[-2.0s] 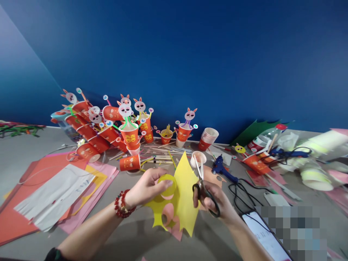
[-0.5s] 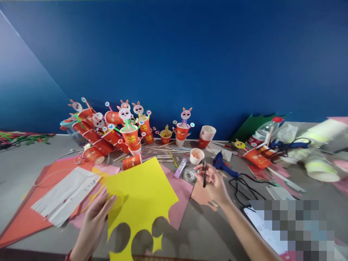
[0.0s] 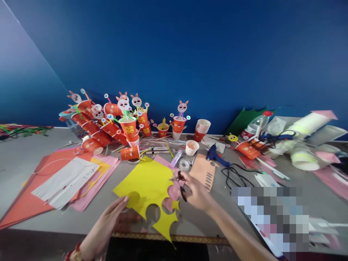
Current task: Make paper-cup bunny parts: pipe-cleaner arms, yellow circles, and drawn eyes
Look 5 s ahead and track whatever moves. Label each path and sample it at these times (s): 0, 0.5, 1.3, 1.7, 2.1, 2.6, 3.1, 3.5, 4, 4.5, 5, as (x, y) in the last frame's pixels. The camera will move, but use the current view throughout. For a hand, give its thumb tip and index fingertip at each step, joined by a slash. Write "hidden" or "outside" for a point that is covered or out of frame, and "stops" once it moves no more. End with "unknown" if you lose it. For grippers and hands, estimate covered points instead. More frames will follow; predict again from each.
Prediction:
yellow paper sheet with cutouts: (148, 190) (153, 192) (152, 188) (152, 188) (152, 188) (152, 188) (152, 188) (154, 187) (150, 189) (142, 193) (154, 186)
black-handled scissors: (181, 184) (188, 177) (206, 176) (206, 175) (205, 174) (204, 174) (204, 174) (203, 170) stops
small yellow paper circle: (132, 199) (158, 173) (158, 173) (158, 173) hidden hidden hidden hidden hidden hidden hidden
left hand: (129, 198)/(131, 198) (154, 176)/(149, 184) (159, 176)/(155, 180) (159, 177)/(159, 172) (165, 189)/(167, 172) (167, 189)/(166, 171) (168, 187)/(167, 170) (160, 203)/(164, 173) (145, 224)/(158, 186) (139, 233)/(151, 194) (156, 220)/(162, 184)
right hand: (179, 189)/(177, 176) (186, 179)/(187, 172) (211, 181)/(214, 180) (210, 179)/(214, 177) (209, 178)/(211, 179) (205, 179)/(212, 181) (207, 178)/(210, 180) (188, 181)/(187, 175) (180, 184)/(177, 175) (183, 183)/(179, 175) (183, 185)/(180, 172)

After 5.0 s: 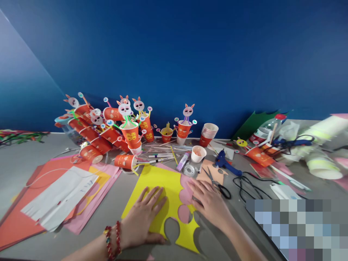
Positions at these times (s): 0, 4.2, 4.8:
yellow paper sheet with cutouts: (160, 203) (144, 243) (144, 243)
red paper-cup bunny with yellow head and white loop: (91, 154) (102, 154) hidden
right hand: (192, 198)/(187, 183) (90, 172)/(89, 166) unknown

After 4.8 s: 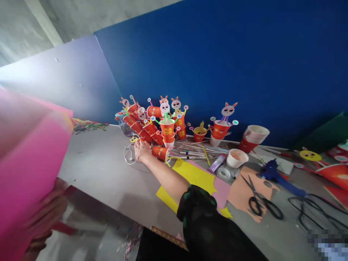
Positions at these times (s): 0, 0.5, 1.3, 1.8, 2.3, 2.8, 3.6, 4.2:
stack of colored paper with a white sheet on top: hidden (135, 149) (258, 146) (213, 158) (224, 160) (222, 163) (216, 165) (210, 166)
red paper-cup bunny with yellow head and white loop: hidden hidden (143, 146) (158, 153) (144, 154) (137, 144) stops

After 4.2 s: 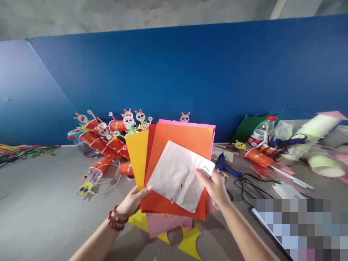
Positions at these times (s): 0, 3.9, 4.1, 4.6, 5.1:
stack of colored paper with a white sheet on top: (175, 171) (177, 184) (179, 180) (177, 178) (176, 179)
left hand: (152, 186)/(157, 183) (152, 187)/(153, 186) (150, 189)/(152, 183) (154, 191)/(158, 185) (152, 190)/(154, 190)
right hand: (195, 171)/(194, 170) (207, 166)/(207, 163) (207, 167)/(210, 162) (199, 176)/(202, 165) (199, 174)/(205, 157)

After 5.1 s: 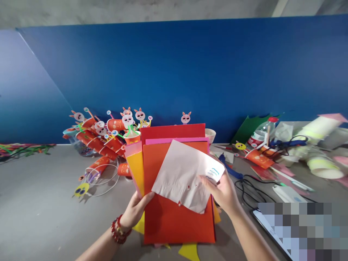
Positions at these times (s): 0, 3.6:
stack of colored paper with a white sheet on top: (177, 181) (160, 184)
left hand: (152, 192)/(154, 192) (145, 191)/(143, 185)
right hand: (201, 176)/(207, 158) (184, 193)/(181, 174)

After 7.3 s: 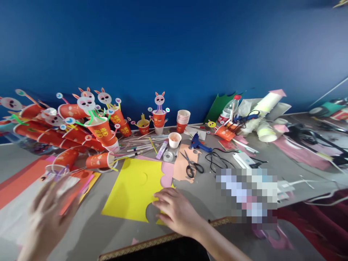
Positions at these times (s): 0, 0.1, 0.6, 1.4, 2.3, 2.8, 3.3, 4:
pink paper sheet with cutouts: (167, 174) (167, 174) (167, 174) (164, 176) (165, 165) (161, 182) (152, 182) (144, 182)
left hand: (83, 199)/(91, 187) (106, 197)/(114, 189) (135, 194)/(138, 179) (141, 203)/(142, 178) (132, 180)/(137, 169) (138, 182)/(136, 187) unknown
right hand: (157, 215)/(152, 205) (157, 215)/(153, 205) (168, 173)/(163, 170) (171, 171)/(169, 169) (183, 154)/(182, 149) (175, 165)/(174, 157) (182, 176)/(177, 174) (163, 209)/(156, 196)

